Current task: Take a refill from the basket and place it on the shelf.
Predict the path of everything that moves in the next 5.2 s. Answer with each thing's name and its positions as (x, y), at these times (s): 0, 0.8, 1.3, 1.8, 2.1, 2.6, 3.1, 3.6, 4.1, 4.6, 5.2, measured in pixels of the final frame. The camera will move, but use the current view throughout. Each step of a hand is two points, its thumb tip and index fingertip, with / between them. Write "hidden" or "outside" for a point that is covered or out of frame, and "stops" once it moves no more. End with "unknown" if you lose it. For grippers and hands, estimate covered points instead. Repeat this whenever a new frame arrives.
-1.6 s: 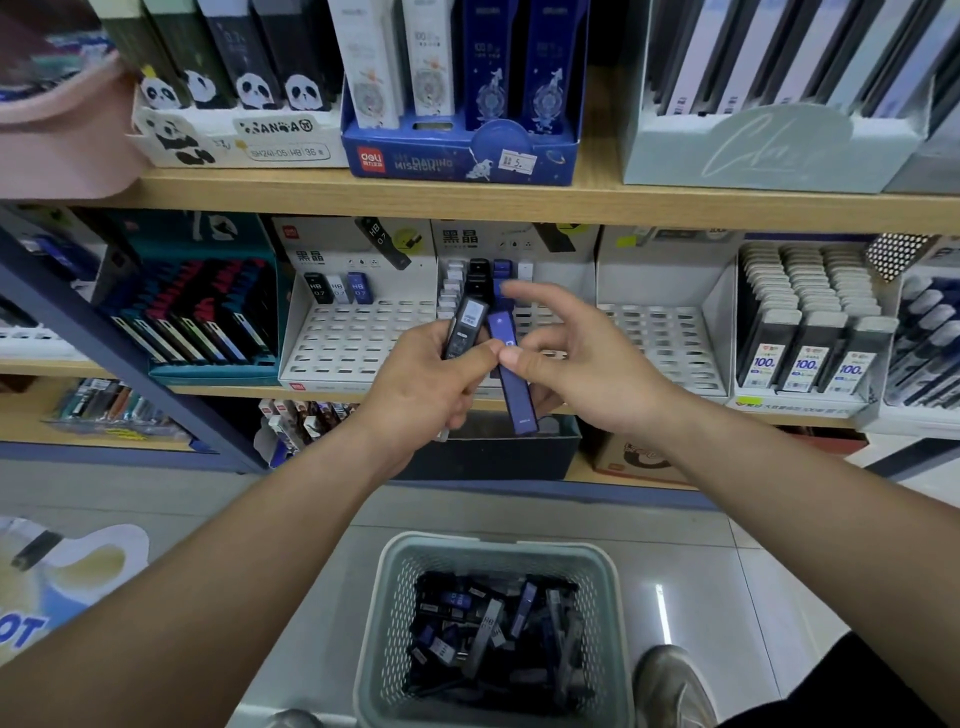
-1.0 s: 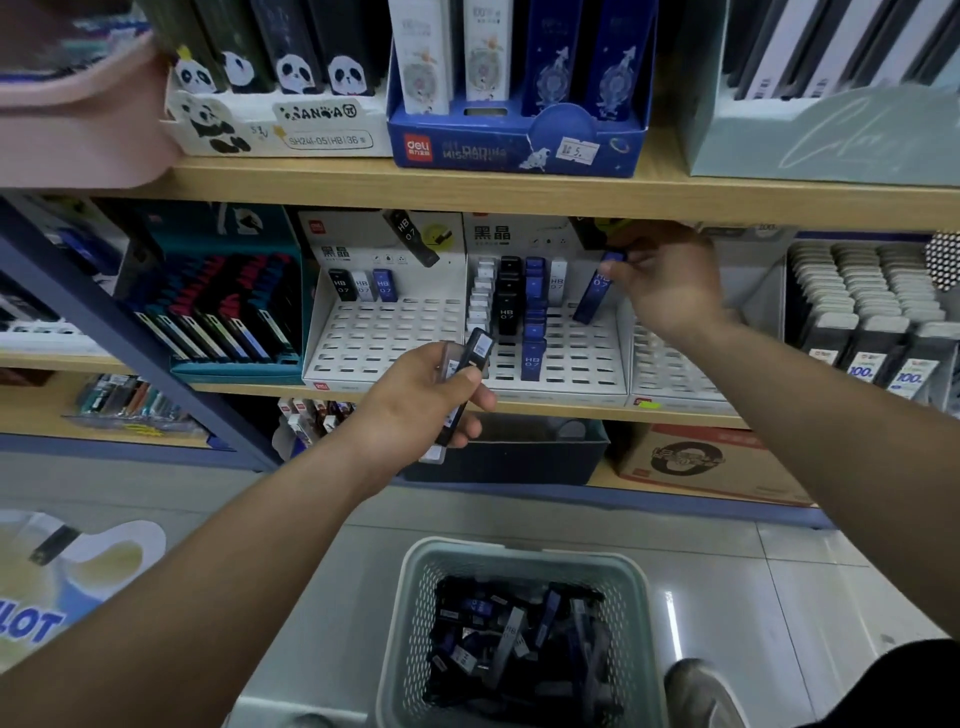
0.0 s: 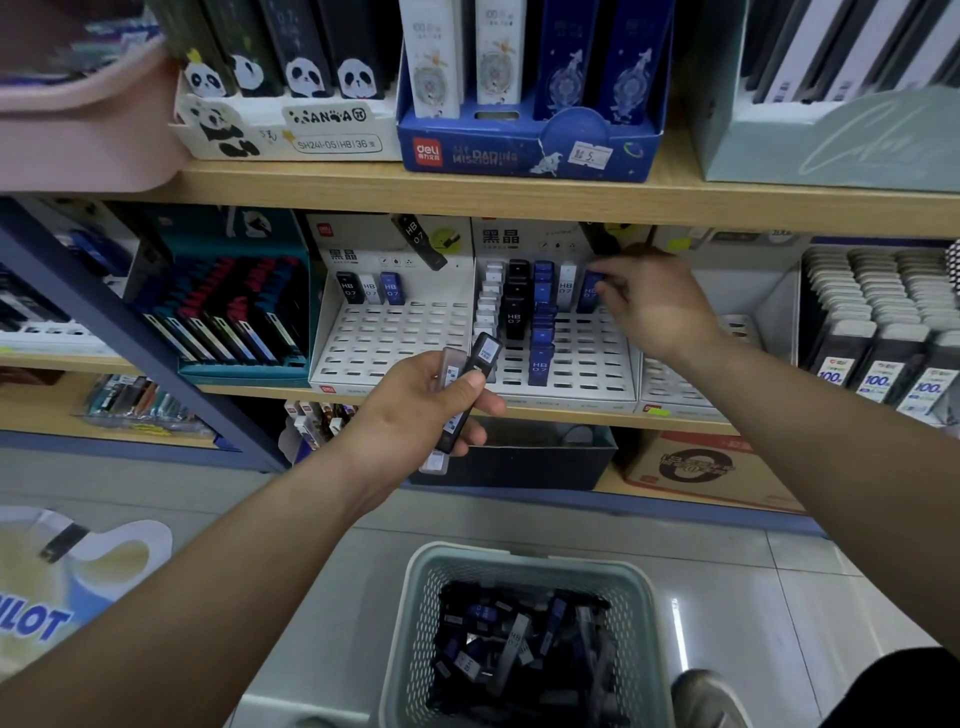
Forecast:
black lead refill case: (468, 393) (505, 414) (535, 323) (524, 321) (515, 318) (515, 323) stops
white lead refill case: (444, 405) (476, 417) (441, 405) (391, 395) (393, 394) (409, 372) (441, 375) (482, 364) (581, 325) (577, 296) (568, 299)
left hand: (477, 371)/(490, 375) (509, 386)/(520, 400) (472, 396)/(479, 391) (388, 362)/(419, 359) (384, 366)/(415, 372) (404, 368)/(423, 354) (448, 391)/(439, 357) (485, 367)/(474, 350) (512, 375)/(505, 355) (483, 386)/(477, 351) (483, 399)/(482, 374)
right hand: (605, 284)/(590, 265) (536, 357)/(539, 346) (568, 291)/(569, 267) (528, 297)/(522, 282) (520, 299)/(511, 286) (516, 308)/(506, 299) (464, 369)/(462, 354) (497, 371)/(496, 374) (598, 288)/(601, 279) (587, 279)/(584, 277) (584, 302)/(581, 263)

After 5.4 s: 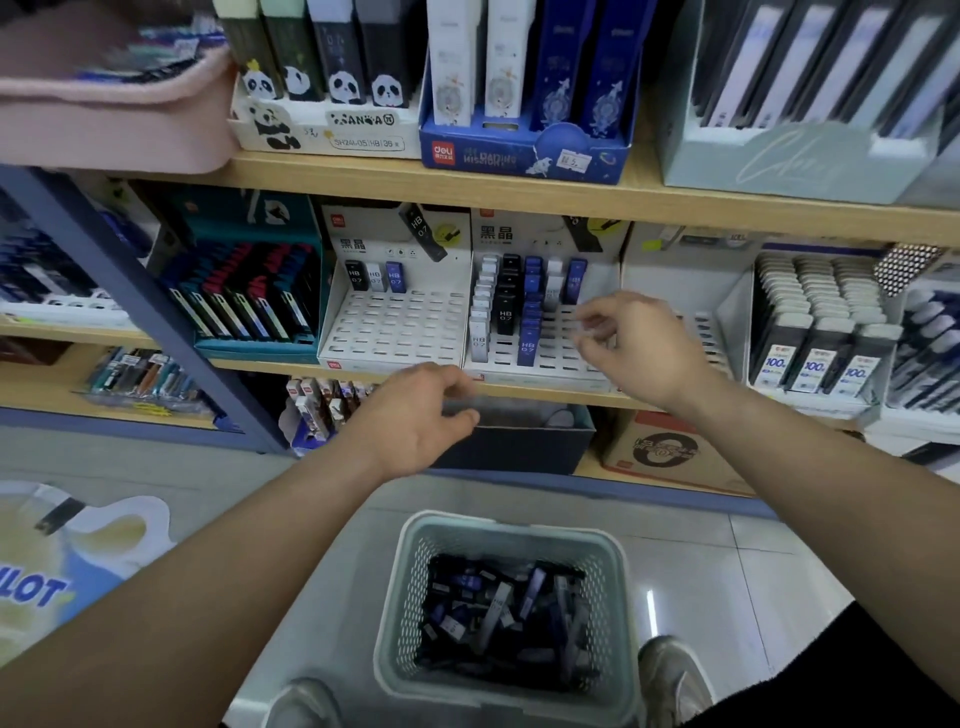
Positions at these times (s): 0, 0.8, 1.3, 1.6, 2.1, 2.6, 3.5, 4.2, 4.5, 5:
left hand: (476, 413)/(472, 395) (443, 604)/(440, 575) (498, 618)/(475, 551) (493, 622)/(477, 564) (494, 613)/(472, 556) (490, 623)/(475, 575) (488, 613)/(481, 599) (497, 600)/(483, 582) (475, 598)/(473, 588) (485, 593)/(478, 580)
right hand: (576, 337)/(572, 316) (500, 642)/(517, 561) (501, 630)/(528, 564) (504, 623)/(531, 571) (504, 620)/(527, 567) (502, 623)/(519, 577) (497, 610)/(515, 585) (494, 591)/(514, 579) (495, 575)/(505, 594) (487, 579)/(493, 587)

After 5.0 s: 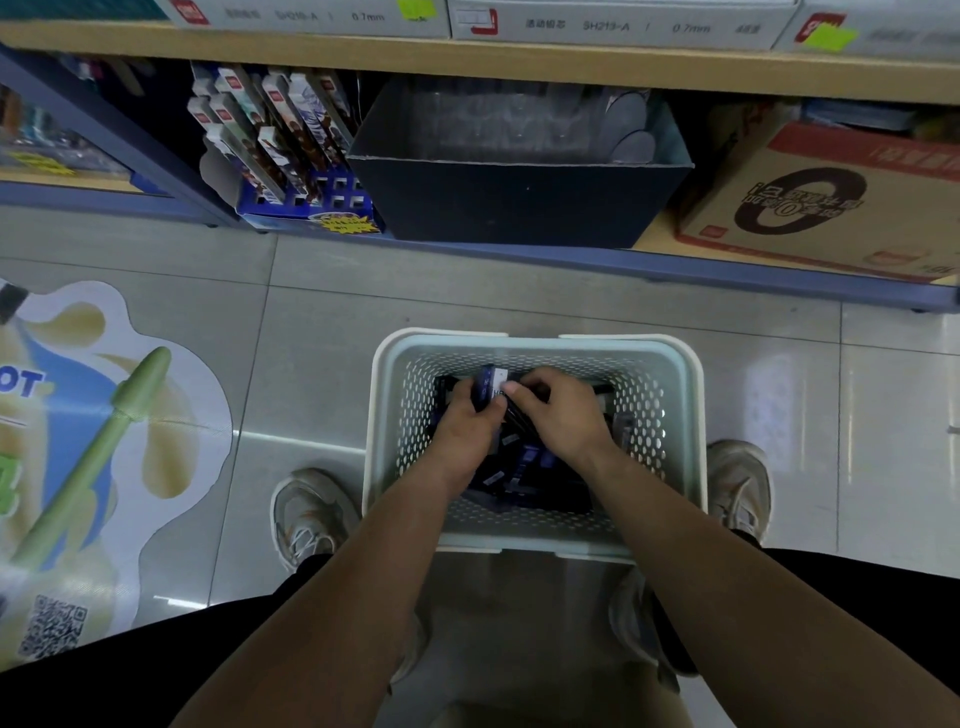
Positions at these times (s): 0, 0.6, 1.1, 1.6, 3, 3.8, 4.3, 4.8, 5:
black lead refill case: hidden hidden hidden hidden hidden (620, 398) (624, 437) outside outside
black lead refill case: hidden hidden hidden hidden (512, 411) (497, 416) (509, 451) (213, 180) (71, 53)
black lead refill case: hidden hidden hidden hidden (488, 408) (471, 400) (465, 421) (120, 141) outside
white lead refill case: hidden hidden hidden hidden hidden (444, 380) (431, 377) outside outside
left hand: (503, 396)/(495, 379) (517, 408)/(508, 386) (503, 405)/(494, 389) (487, 399)/(488, 404) (508, 405)/(494, 392) (508, 402)/(492, 377) (514, 440)/(510, 377) (186, 120)/(192, 31) outside
right hand: (506, 382)/(514, 389) (531, 427)/(516, 400) (508, 435)/(517, 414) (498, 435)/(496, 431) (516, 414)/(521, 410) (568, 389)/(561, 380) (665, 388)/(672, 339) outside outside

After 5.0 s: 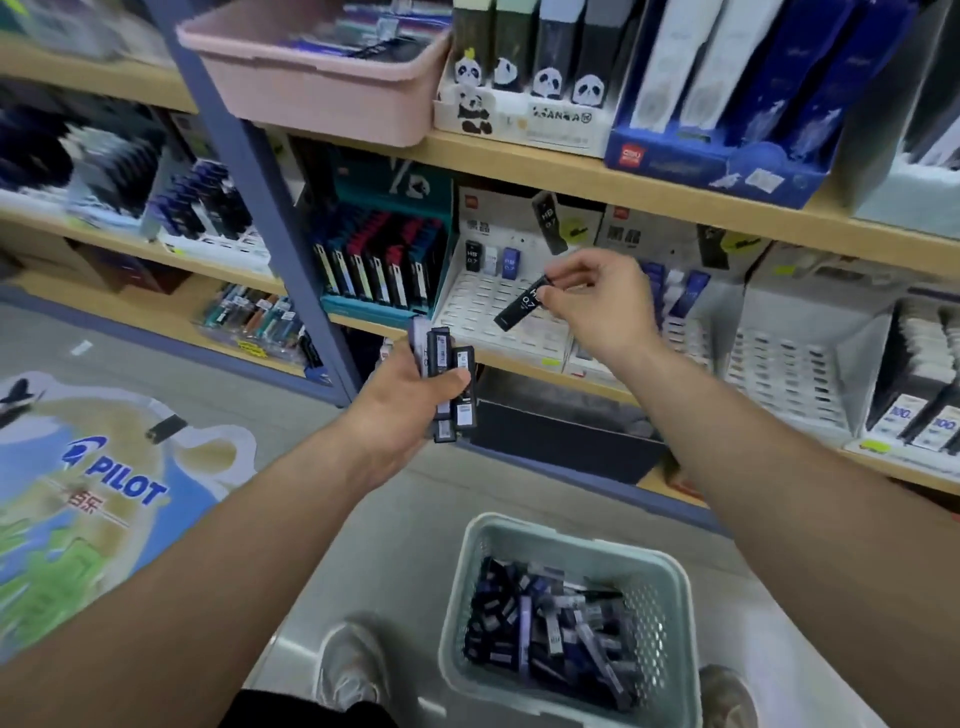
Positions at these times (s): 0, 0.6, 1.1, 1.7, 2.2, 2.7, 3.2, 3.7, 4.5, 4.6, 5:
black lead refill case: (522, 305) (472, 262) (467, 263) (462, 253) stops
black lead refill case: (465, 387) (398, 354) (394, 349) (426, 333) (469, 338) (476, 276) (469, 268) (464, 268) (455, 263) stops
black lead refill case: (441, 378) (375, 349) (370, 346) (389, 343) (416, 354) (396, 356) (386, 354) (379, 355) (427, 342) (431, 341) (444, 340)
white lead refill case: (422, 350) (354, 327) (349, 324) (365, 320) (400, 330) (379, 333) (368, 331) (361, 331) (403, 344) (404, 343) (381, 327)
blue lead refill case: hidden hidden hidden hidden hidden (369, 326) (358, 324) (350, 324) (392, 332) (393, 331) (370, 318)
left hand: (463, 374)/(458, 354) (399, 338)/(396, 322) (393, 334)/(392, 314) (411, 327)/(410, 317) (440, 345)/(433, 330) (420, 344)/(413, 331) (409, 339)/(403, 328) (404, 342)/(400, 327) (440, 354)/(443, 345) (441, 352)/(445, 346) (421, 328)/(418, 326)
right hand: (538, 293)/(544, 281) (485, 254)/(481, 245) (473, 262)/(466, 244) (446, 355)/(437, 333) (482, 334)/(479, 306) (491, 260)/(491, 248) (481, 257)/(479, 247) (469, 273)/(461, 253) (435, 320)/(436, 310) (443, 316)/(433, 295) (456, 344)/(463, 330)

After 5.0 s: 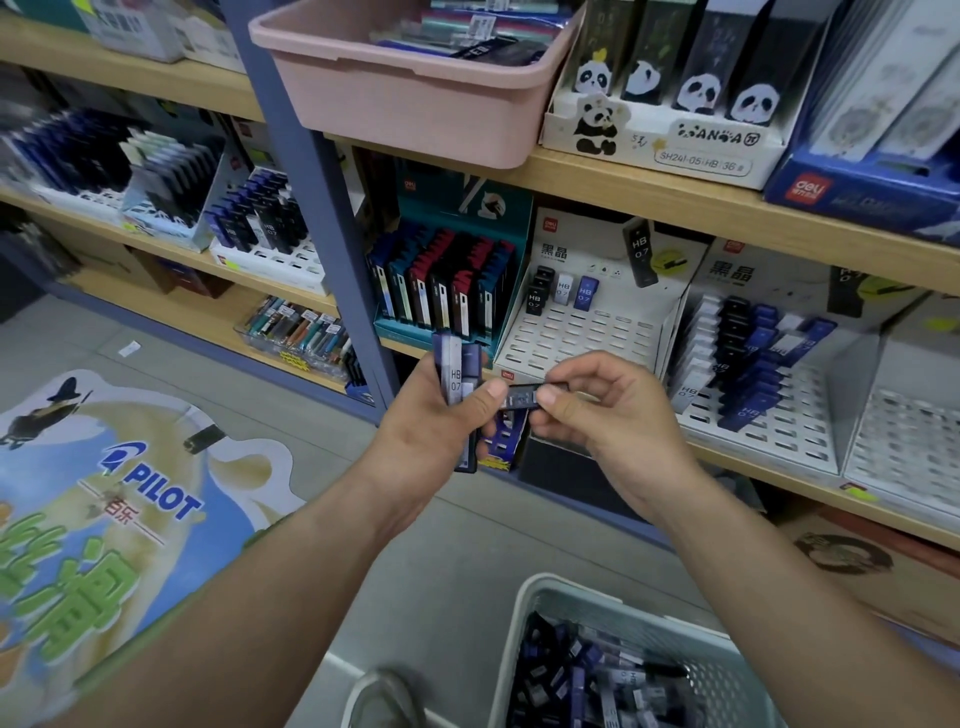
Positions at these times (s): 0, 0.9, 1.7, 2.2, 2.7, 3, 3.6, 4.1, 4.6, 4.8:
black lead refill case: (528, 396) (535, 412) (524, 396) (537, 370) (540, 306) (530, 308) stops
blue lead refill case: (471, 393) (476, 366) (494, 391) (470, 382) (456, 380) (447, 380) (458, 376) (504, 360) (515, 390) (523, 401)
white lead refill case: (451, 374) (457, 364) (476, 386) (456, 375) (444, 378) (433, 378) (444, 377) (454, 371) (454, 363) (475, 367)
blue lead refill case: (439, 362) (448, 348) (467, 374) (447, 364) (434, 367) (424, 365) (435, 363) (442, 357) (443, 347) (465, 352)
left hand: (500, 378)/(493, 373) (505, 372)/(488, 368) (521, 404)/(503, 399) (503, 396)/(483, 379) (483, 392)/(467, 377) (477, 391)/(462, 375) (486, 393)/(476, 365) (489, 376)/(476, 376) (491, 369)/(483, 365) (507, 376)/(503, 360)
right hand: (540, 400)/(548, 382) (533, 414)/(518, 369) (541, 369)/(557, 366) (559, 359)/(566, 333) (557, 298)/(550, 284) (541, 294)/(528, 281) (458, 378)/(461, 353) (534, 340)/(517, 324) (530, 396)/(522, 368) (529, 422)/(512, 336)

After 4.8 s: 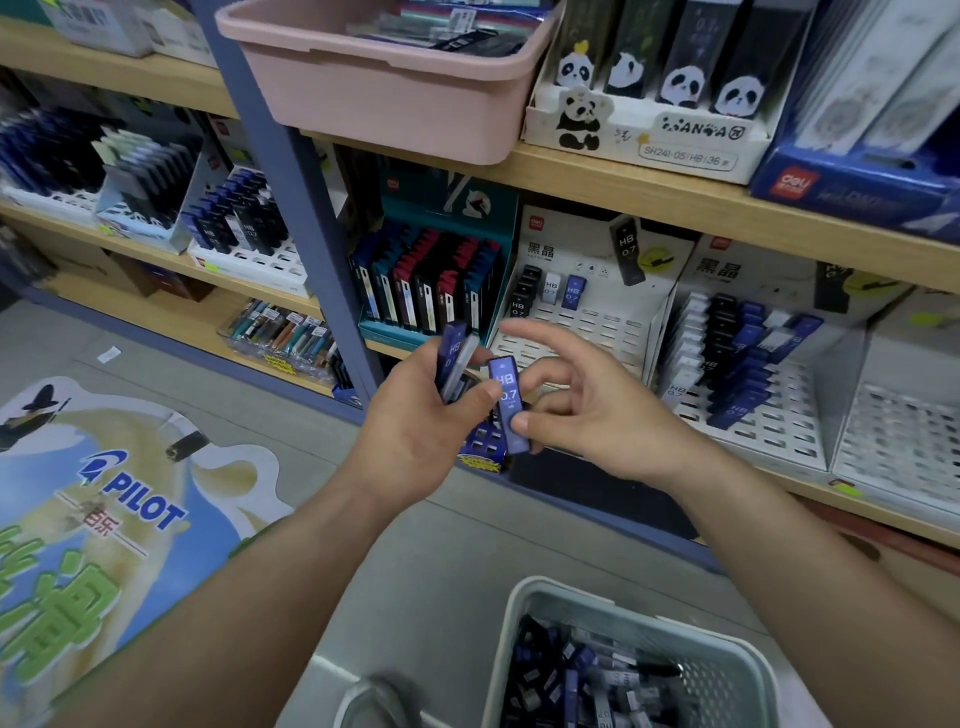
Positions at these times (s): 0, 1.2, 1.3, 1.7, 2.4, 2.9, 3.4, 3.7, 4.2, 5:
blue lead refill case: (509, 404) (571, 299) stops
black lead refill case: hidden (470, 390) (469, 393) (480, 405) (560, 319) (523, 314) (514, 313) stops
white lead refill case: (459, 369) (453, 363) (454, 364) (465, 359) (470, 365) (455, 364) (457, 363) (486, 377) (584, 342) (848, 371)
blue lead refill case: (449, 354) (440, 355) (439, 356) (449, 353) (450, 370) (429, 366) (424, 364) (453, 375) (477, 385) (712, 386)
left hand: (492, 377)/(488, 362) (471, 383)/(485, 366) (471, 380)/(484, 364) (485, 376)/(499, 375) (485, 367)/(483, 387) (449, 371)/(465, 372) (446, 371)/(460, 370) (469, 381)/(488, 388) (492, 395)/(486, 384) (703, 396)/(707, 394)
right hand: (515, 424)/(497, 337) (585, 288)/(572, 275) (582, 296)/(567, 278) (501, 368)/(491, 357) (583, 302)/(583, 288) (532, 300)/(527, 285) (519, 300)/(512, 280) (496, 357)/(489, 337) (609, 316)/(614, 302) (872, 358)/(888, 355)

